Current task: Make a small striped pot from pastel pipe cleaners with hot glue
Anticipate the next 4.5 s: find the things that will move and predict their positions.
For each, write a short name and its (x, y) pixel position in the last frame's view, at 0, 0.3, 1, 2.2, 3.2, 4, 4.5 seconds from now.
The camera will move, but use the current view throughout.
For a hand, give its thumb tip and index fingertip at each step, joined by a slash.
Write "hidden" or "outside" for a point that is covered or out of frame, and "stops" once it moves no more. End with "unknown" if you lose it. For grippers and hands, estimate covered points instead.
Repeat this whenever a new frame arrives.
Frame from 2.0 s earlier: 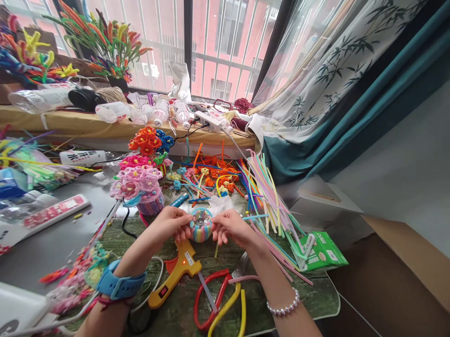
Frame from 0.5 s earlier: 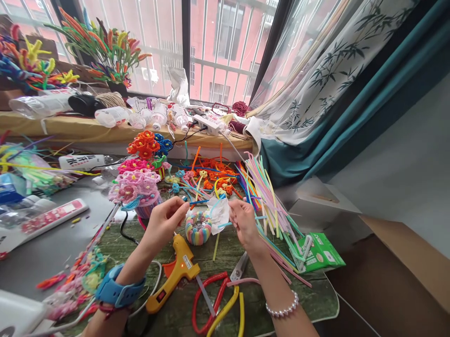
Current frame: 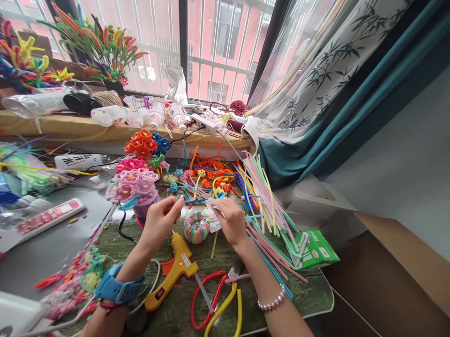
small pastel striped pot: (196, 227) (196, 227) (197, 227) (210, 208) (216, 207) (212, 211) (210, 216)
curved light blue pipe cleaner: (198, 202) (211, 206) (186, 193) (175, 193) (176, 193) (180, 194) (189, 204)
left hand: (185, 202)/(178, 218) (202, 215)/(203, 203) (181, 203)/(182, 199) (175, 203)/(174, 202) (175, 202)/(174, 204) (179, 203)/(178, 205) (191, 207)/(190, 208)
right hand: (214, 208)/(209, 208) (219, 203)/(218, 204) (194, 240)/(195, 207) (208, 217)/(217, 194) (207, 225)/(230, 196) (207, 228)/(224, 195) (210, 225)/(216, 195)

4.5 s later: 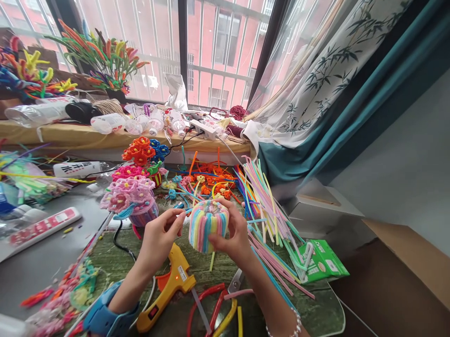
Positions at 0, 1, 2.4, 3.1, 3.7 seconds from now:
small pastel striped pot: (208, 226) (190, 230) stops
light blue pipe cleaner: hidden hidden (200, 224) (202, 219) (222, 236)
left hand: (187, 216)/(187, 217) (182, 220)/(186, 217) (184, 227)/(187, 229) (185, 229)/(188, 226) (202, 246)/(206, 242)
right hand: (206, 236)/(213, 204) (221, 227)/(219, 220) (218, 225)/(215, 227) (219, 218)/(214, 221) (242, 233)/(237, 242)

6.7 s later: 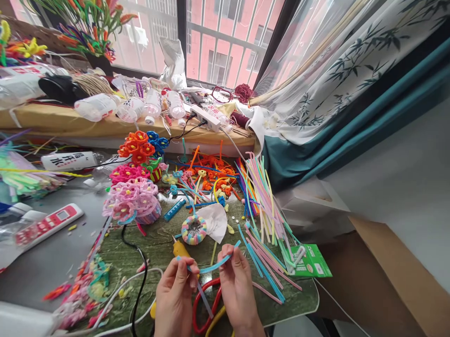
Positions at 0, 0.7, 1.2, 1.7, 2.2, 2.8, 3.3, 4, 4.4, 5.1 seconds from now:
light blue pipe cleaner: (210, 269) (208, 262) (206, 274) (200, 282) (213, 287) (213, 289) (215, 290) (219, 291) (218, 290) (241, 292)
left hand: (189, 263)/(191, 261) (183, 258)/(189, 252) (183, 258)/(189, 257) (208, 262)/(207, 267) (200, 254)/(199, 253) (194, 252)/(201, 248) (198, 252)/(202, 252) (201, 252)/(203, 252) (197, 252)/(201, 250) (203, 268)/(209, 282)
right hand: (236, 250)/(229, 252) (233, 247)/(226, 251) (235, 248)/(227, 266) (201, 276)/(198, 268) (202, 268)/(209, 274) (203, 254)/(202, 267) (205, 254)/(204, 267) (206, 251)/(204, 265) (204, 253)/(203, 267) (214, 275)/(222, 286)

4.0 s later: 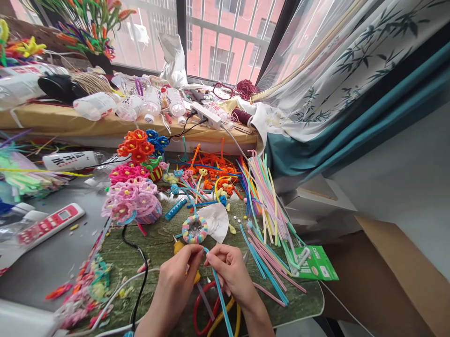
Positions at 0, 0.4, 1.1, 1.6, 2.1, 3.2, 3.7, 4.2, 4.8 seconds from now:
light blue pipe cleaner: (220, 294) (220, 294) (243, 296) (235, 295) (220, 269) (262, 254) (256, 257) (256, 255) (258, 254)
left hand: (201, 253)/(204, 254) (197, 253)/(202, 251) (203, 270)/(210, 285) (198, 269)/(203, 286) (192, 257)/(194, 255) (213, 256)/(221, 225) (199, 238)/(205, 233) (200, 240)/(205, 234) (202, 242)/(205, 234)
right hand: (207, 253)/(205, 266) (205, 254)/(204, 268) (215, 278)/(224, 289) (220, 290)/(226, 302) (243, 282)/(241, 296) (266, 262)/(262, 258) (260, 261)/(258, 262) (261, 258)/(259, 261) (261, 259)/(259, 252)

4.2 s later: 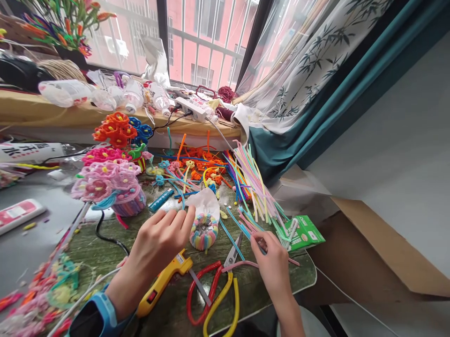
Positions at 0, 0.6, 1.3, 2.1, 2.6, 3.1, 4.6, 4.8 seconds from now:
light blue pipe cleaner: (248, 235) (251, 234) (245, 224) hidden hidden hidden hidden hidden
bunch of light blue pipe cleaners: (236, 231) (236, 231) (236, 231) (245, 252) (233, 238) (242, 227) (248, 232) (247, 231)
left hand: (189, 215)/(194, 211) (191, 218)/(194, 212) (191, 221)/(201, 216) (193, 222)/(202, 217) (195, 221)/(200, 215) (190, 222)/(194, 217) (153, 210)/(160, 198) (149, 206)/(152, 198)
right hand: (254, 237)/(252, 241) (254, 238)/(251, 233) (249, 227)/(242, 230) (247, 225)/(239, 228) (245, 251)/(238, 250) (248, 237)/(247, 240) (266, 234)/(265, 234) (264, 233)/(264, 238)

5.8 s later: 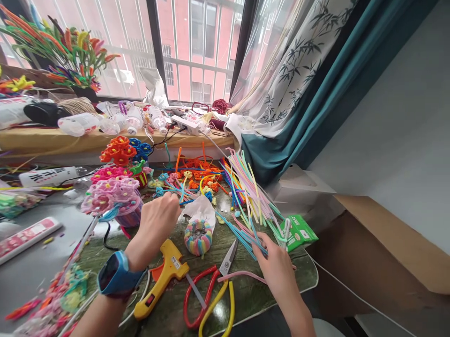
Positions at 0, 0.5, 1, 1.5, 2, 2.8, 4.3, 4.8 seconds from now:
curved light blue pipe cleaner: (182, 194) (229, 227) (227, 229) (227, 229) (227, 229) (227, 229) hidden hidden
bunch of light blue pipe cleaners: (245, 236) (244, 239) (241, 235) (233, 234) (234, 236) (232, 232) stops
pink pipe cleaner: hidden hidden hidden hidden hidden (248, 230) (210, 241) (198, 224)
left hand: (176, 204)/(174, 211) (230, 244)/(229, 254) (190, 224)/(186, 232) (179, 224)/(173, 235) (176, 223)/(170, 235) (176, 225)/(172, 234) (193, 239)/(198, 232) (185, 224)/(182, 225)
right hand: (256, 243)/(252, 239) (257, 244)/(252, 239) (251, 237)/(247, 236) (245, 236)/(241, 235) (247, 234)/(243, 231) (252, 235)/(248, 233) (225, 246)/(214, 242) (208, 229)/(203, 224)

